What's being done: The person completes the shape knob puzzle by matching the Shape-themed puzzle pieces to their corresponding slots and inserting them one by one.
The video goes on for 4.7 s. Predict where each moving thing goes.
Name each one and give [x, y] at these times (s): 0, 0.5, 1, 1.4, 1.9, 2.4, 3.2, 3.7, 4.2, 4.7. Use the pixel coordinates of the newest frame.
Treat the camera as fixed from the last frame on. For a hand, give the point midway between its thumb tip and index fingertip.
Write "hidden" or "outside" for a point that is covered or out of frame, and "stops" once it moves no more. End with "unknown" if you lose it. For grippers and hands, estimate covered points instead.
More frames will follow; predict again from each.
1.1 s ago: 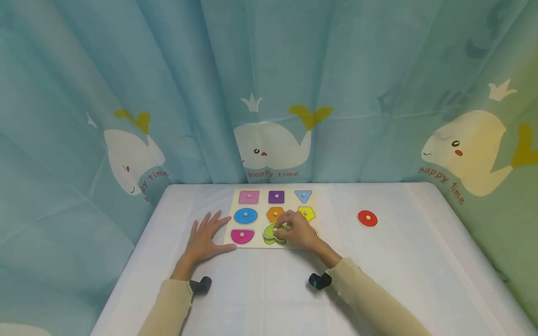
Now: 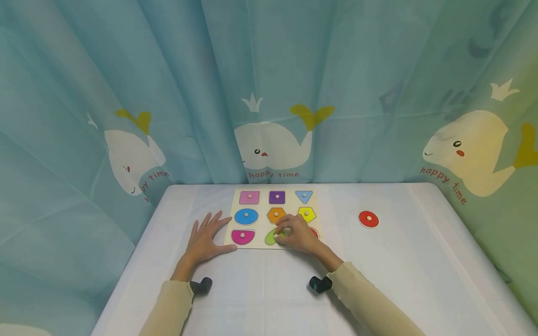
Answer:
red circle puzzle piece: [369, 219] [369, 219] [369, 219] [369, 219] [369, 219] [369, 219] [369, 219] [369, 219] [369, 219] [361, 212]
right hand: [275, 238] [275, 238] [289, 225] [314, 215] [348, 212] [366, 215] [369, 218] [370, 219] [370, 219] [362, 211]

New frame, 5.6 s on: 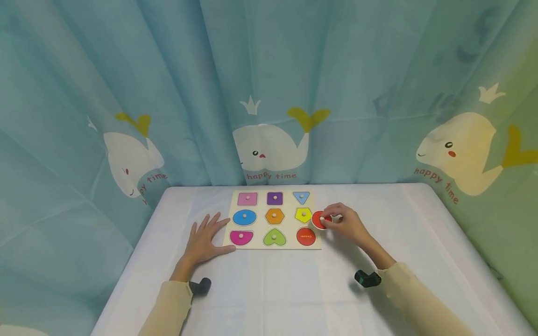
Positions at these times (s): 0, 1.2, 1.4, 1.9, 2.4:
red circle puzzle piece: [322, 220] [306, 236] stops
right hand: [322, 221] [306, 238] stops

